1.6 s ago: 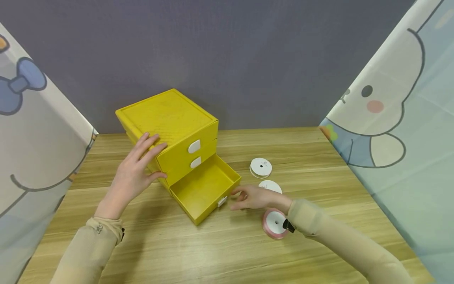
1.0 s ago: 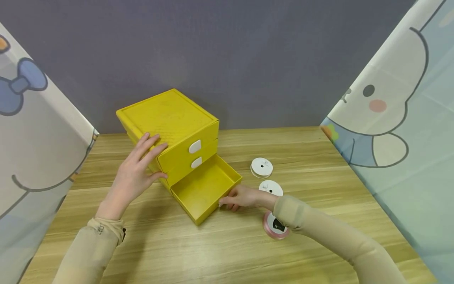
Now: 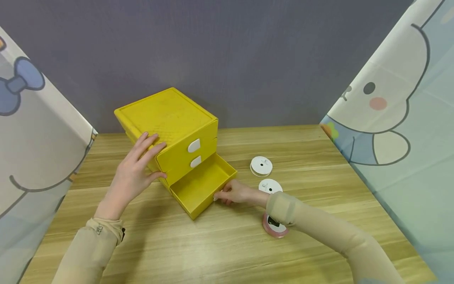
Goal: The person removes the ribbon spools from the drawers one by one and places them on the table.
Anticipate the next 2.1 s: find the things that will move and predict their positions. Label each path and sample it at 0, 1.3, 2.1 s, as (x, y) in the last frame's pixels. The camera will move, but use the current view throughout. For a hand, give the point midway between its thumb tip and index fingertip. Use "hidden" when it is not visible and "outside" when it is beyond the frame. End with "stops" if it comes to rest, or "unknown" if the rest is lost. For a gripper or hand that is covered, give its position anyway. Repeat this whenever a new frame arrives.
right hand: (217, 202) (205, 186) unknown

